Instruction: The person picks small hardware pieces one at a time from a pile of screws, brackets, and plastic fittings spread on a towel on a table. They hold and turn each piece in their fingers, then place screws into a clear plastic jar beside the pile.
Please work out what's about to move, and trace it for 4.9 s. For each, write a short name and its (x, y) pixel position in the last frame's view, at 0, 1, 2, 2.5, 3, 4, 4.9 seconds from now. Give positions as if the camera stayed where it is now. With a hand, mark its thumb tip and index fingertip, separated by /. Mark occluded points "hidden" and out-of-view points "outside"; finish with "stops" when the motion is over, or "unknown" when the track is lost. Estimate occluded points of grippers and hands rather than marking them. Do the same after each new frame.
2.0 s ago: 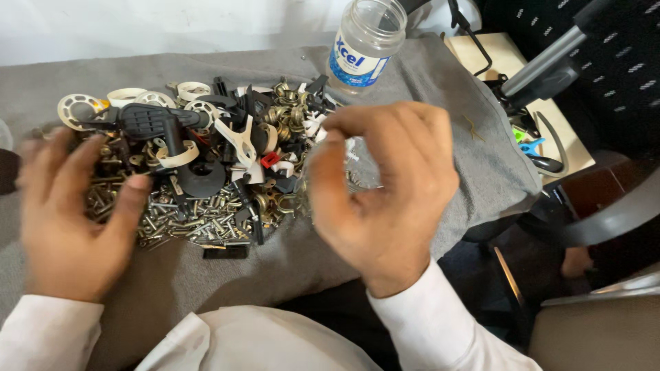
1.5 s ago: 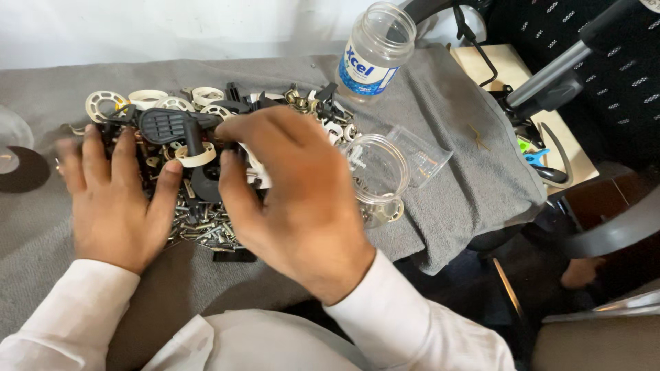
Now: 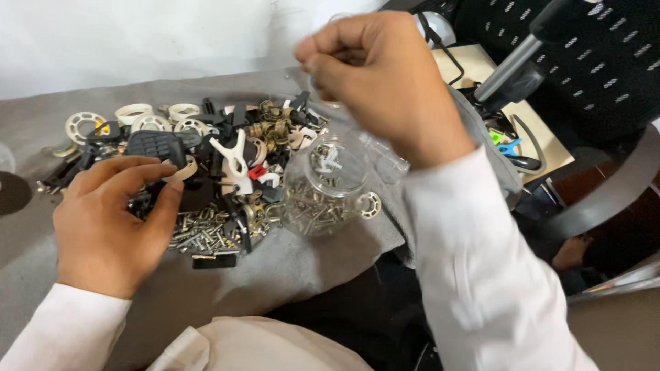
small white plastic ring: hidden hidden (239, 98) (262, 111) hidden hidden hidden
left hand: (171, 185)/(165, 172) (200, 189)/(198, 180) (186, 182)/(180, 173) (199, 168)/(192, 155) (205, 165)/(193, 161) (218, 157)/(213, 151) (126, 137)/(139, 131)
right hand: (308, 62)/(301, 57) (313, 153)/(313, 131) (233, 125)/(217, 107) (271, 131)/(252, 112) (250, 130)/(234, 106) (239, 143)/(231, 123) (153, 135)/(162, 123)

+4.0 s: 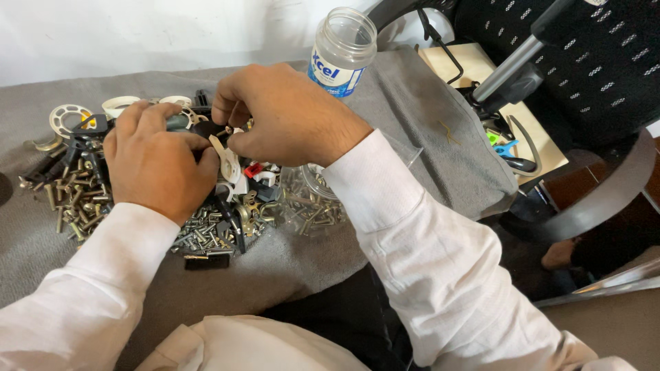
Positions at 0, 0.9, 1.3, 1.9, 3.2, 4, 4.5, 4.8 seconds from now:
small metal screw: hidden (137, 126) (137, 138) (135, 147) (137, 208) hidden hidden hidden
left hand: (212, 154)/(207, 148) (115, 134)/(128, 128) (112, 153)/(124, 139) (135, 182)/(134, 161) (120, 207)/(118, 193) (116, 201)/(119, 198) (131, 185)/(125, 181) (158, 175)/(150, 162)
right hand: (235, 142)/(227, 120) (143, 133)/(154, 119) (143, 127)/(142, 115) (130, 158)/(129, 140) (136, 218)/(140, 204) (172, 142)/(177, 146) (317, 137)/(323, 143) (330, 123)/(334, 137)

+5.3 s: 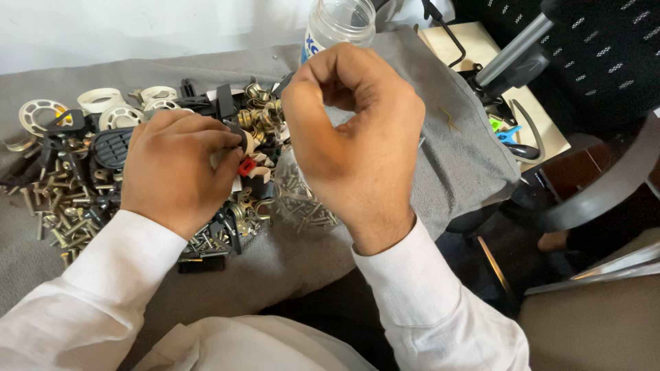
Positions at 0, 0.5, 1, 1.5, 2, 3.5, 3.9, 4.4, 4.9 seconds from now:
long brass screw: hidden hidden hidden (128, 156) (128, 163) (193, 125) hidden hidden hidden
left hand: (233, 154)/(234, 145) (229, 154)/(230, 150) (222, 157)/(224, 132) (109, 158)/(114, 136) (96, 171)/(110, 163) (100, 165)/(110, 159) (105, 165)/(111, 161) (55, 180)/(37, 175) (74, 198)/(55, 191)
right hand: (307, 80)/(306, 91) (272, 90)/(272, 94) (229, 117)/(231, 124) (147, 157)/(138, 137) (137, 171)/(142, 150) (195, 136)/(175, 122) (312, 124)/(310, 126) (225, 154)/(218, 159) (140, 211)/(139, 216)

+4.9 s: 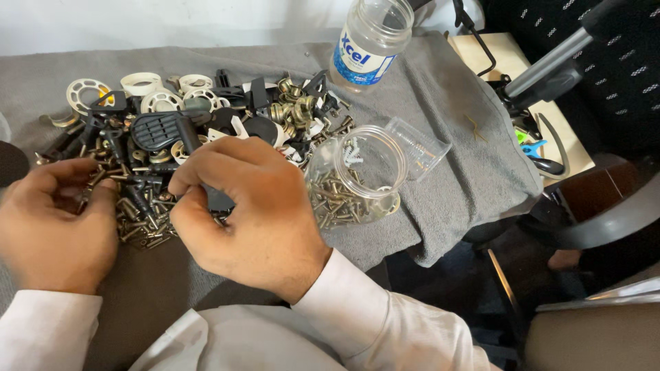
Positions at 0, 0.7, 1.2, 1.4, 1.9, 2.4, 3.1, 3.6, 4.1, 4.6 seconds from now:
clear plastic jar of screws: (354, 177) (354, 177) (354, 177) (354, 177) (354, 177) (354, 177) (349, 166) (353, 149) (358, 159) (358, 159)
wide-headed brass screw: hidden (132, 155) (173, 159) (170, 159) (179, 164) hidden hidden hidden hidden hidden
left hand: (109, 179)/(92, 171) (101, 150)/(118, 137) (147, 160)/(173, 157) (149, 164)/(174, 166) (156, 165)/(195, 166) (120, 180)/(105, 164) (107, 187)/(96, 170) (94, 182)/(72, 167) (112, 177)/(101, 171) (112, 178)/(105, 175)
right hand: (190, 196)/(189, 200) (183, 181)/(171, 157) (175, 177)/(176, 149) (174, 175)/(178, 154) (172, 172)/(179, 155) (322, 124)/(323, 114) (331, 136)/(345, 138) (325, 105)/(341, 111) (172, 205)/(178, 200) (169, 206)/(177, 204)

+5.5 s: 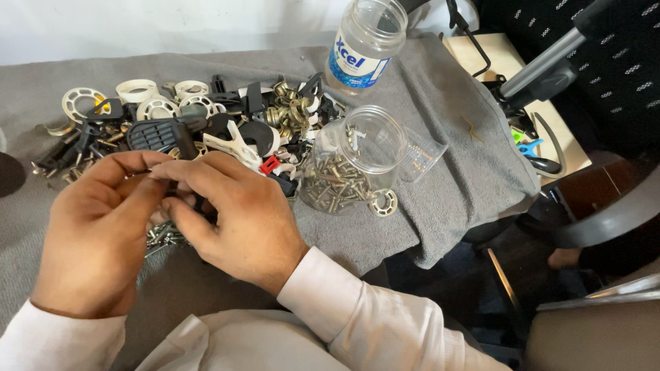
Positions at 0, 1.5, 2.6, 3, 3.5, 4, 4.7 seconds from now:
small metal screw: hidden hidden hidden hidden hidden (173, 167) (178, 186)
left hand: (157, 174)/(168, 160) (138, 166)/(175, 201) (81, 183)/(63, 168) (101, 189)/(89, 175) (109, 186)/(88, 187) (160, 170)/(179, 176) (175, 202)/(183, 177)
right hand: (171, 207)/(160, 170) (177, 194)/(174, 174) (335, 126)/(320, 118) (203, 180)/(188, 181) (202, 184)/(188, 185) (188, 178)/(175, 159) (189, 177)/(197, 170)

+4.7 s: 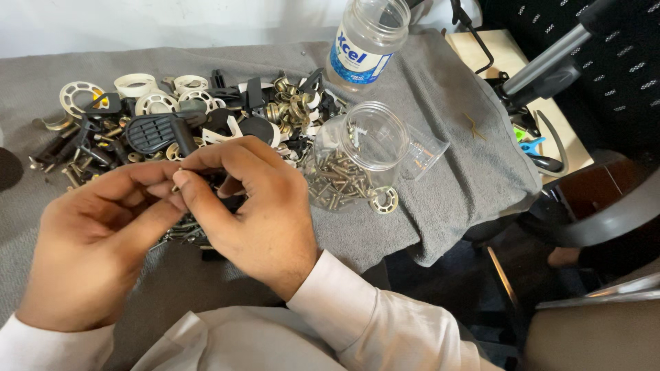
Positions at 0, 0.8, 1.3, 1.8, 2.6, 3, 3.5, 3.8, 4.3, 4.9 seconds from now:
small metal screw: (175, 188) (170, 173) (179, 174) hidden hidden hidden hidden hidden hidden hidden
left hand: (172, 203)/(180, 178) (151, 179)/(179, 184) (166, 183)/(197, 185) (103, 191)/(98, 185) (107, 191)/(101, 183) (109, 193)/(101, 184) (98, 190)/(92, 196) (93, 182)/(84, 185) (159, 182)/(166, 177) (168, 187)/(186, 172)
right hand: (186, 179)/(194, 171) (181, 187)/(189, 169) (191, 175)/(191, 161) (327, 134)/(324, 122) (357, 142)/(360, 137) (335, 149)/(338, 142) (241, 188)/(236, 180) (235, 188)/(231, 181) (196, 198)/(193, 173) (216, 189)/(202, 169)

